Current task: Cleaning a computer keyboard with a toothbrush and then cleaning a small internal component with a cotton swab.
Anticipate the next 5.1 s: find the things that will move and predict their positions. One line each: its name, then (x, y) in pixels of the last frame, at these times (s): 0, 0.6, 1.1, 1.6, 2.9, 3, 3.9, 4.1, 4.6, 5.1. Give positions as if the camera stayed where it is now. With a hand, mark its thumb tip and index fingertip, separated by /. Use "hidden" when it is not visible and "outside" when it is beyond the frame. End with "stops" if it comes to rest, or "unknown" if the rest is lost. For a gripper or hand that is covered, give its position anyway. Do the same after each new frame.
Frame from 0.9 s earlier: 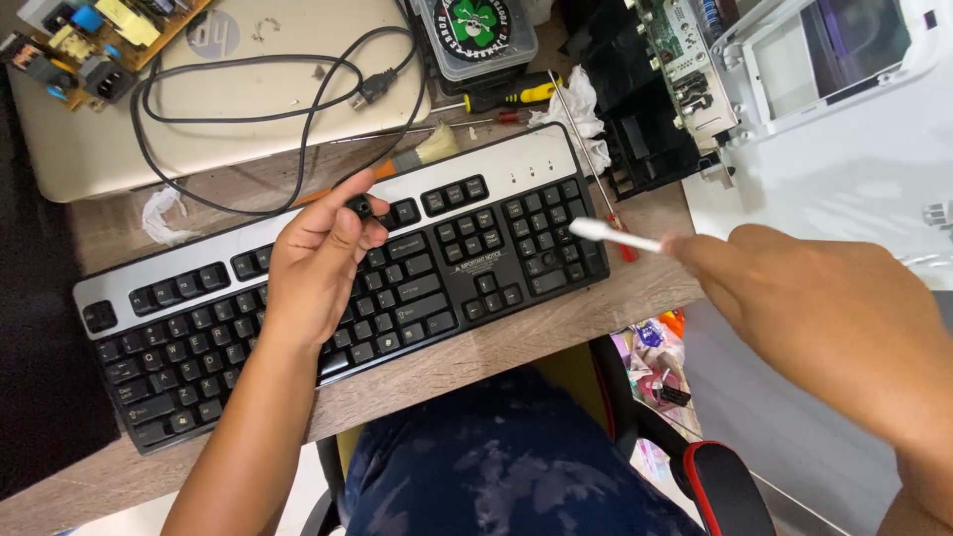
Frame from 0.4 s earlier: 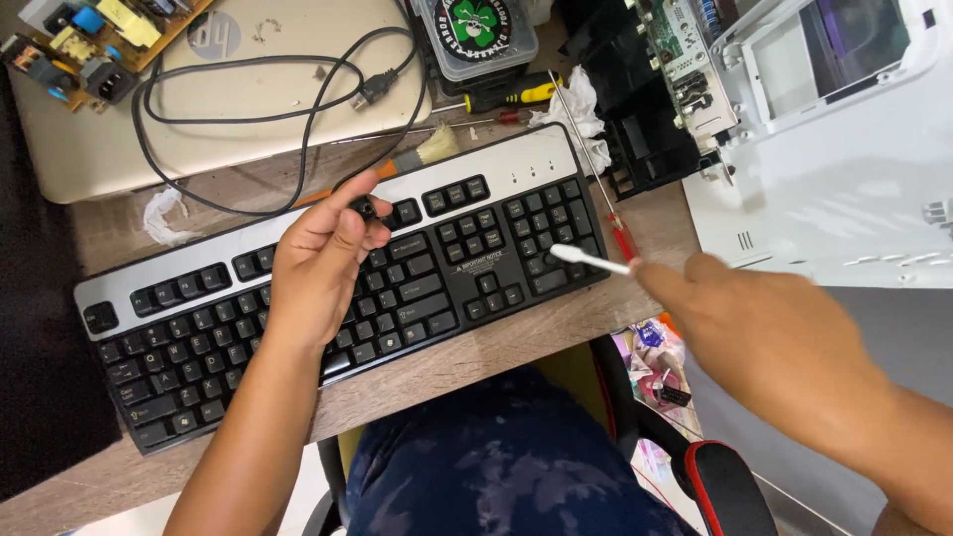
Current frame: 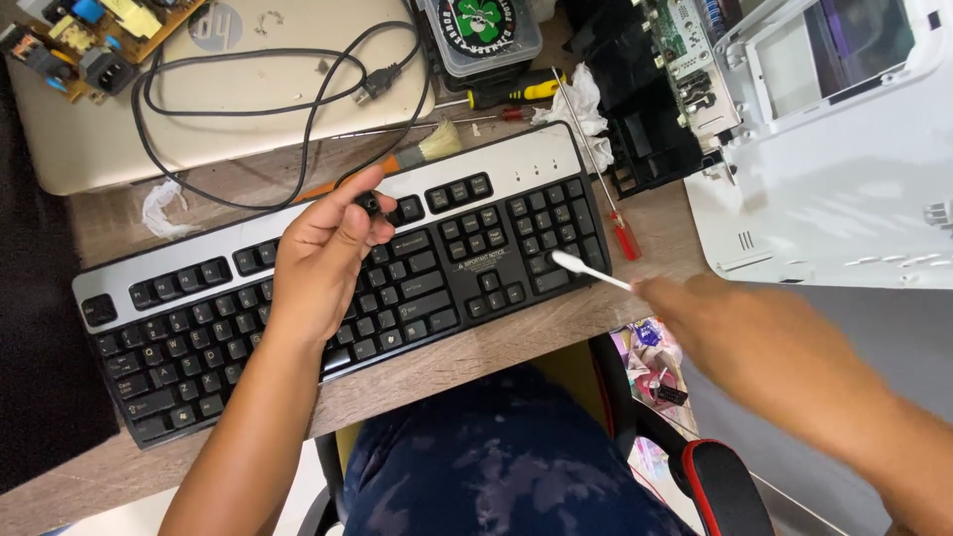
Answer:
white and pink toothbrush: (631, 287) (628, 290) (636, 273) (658, 258) (629, 291) (630, 287) (438, 139) (438, 148) (427, 158) (426, 163)
small black keycap: (368, 204) (369, 202) (368, 202) (370, 202) (372, 204) (372, 201) (310, 141) (325, 152) (301, 157) (311, 160)
left hand: (362, 212)/(375, 174) (361, 211)/(375, 172) (362, 211)/(376, 172) (363, 211)/(377, 172) (366, 212)/(379, 173) (365, 211)/(379, 172) (281, 152)/(317, 112) (305, 160)/(327, 125) (296, 173)/(301, 141) (307, 175)/(309, 141)
right hand: (684, 328)/(655, 307) (659, 320)/(631, 286) (668, 298)/(644, 272) (691, 291)/(665, 258) (654, 306)/(627, 290) (655, 296)/(629, 295) (455, 172)/(441, 113) (461, 165)/(433, 141) (453, 175)/(428, 153) (453, 185)/(430, 151)

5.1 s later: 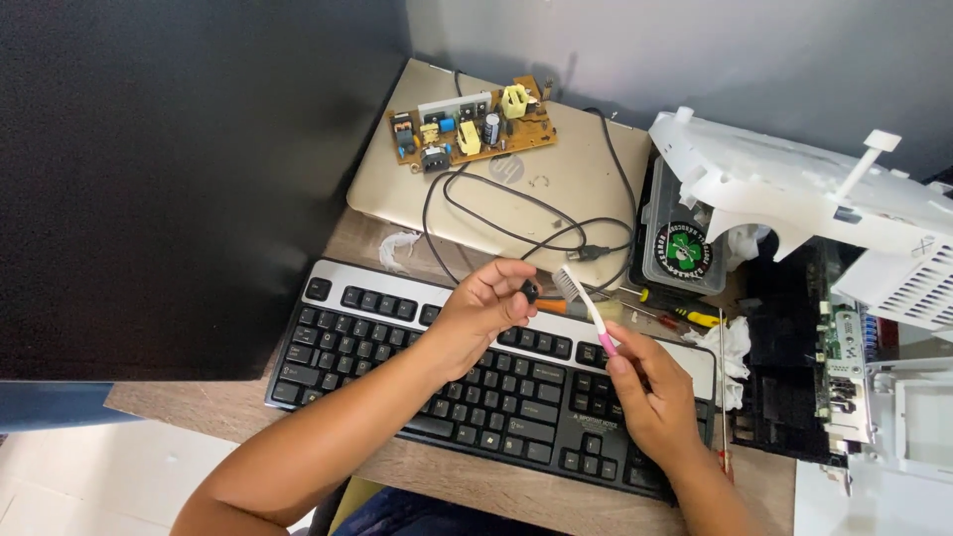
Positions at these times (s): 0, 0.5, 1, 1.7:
left hand: (526, 300)/(532, 275) (529, 308)/(527, 286) (529, 304)/(525, 287) (515, 281)/(529, 280)

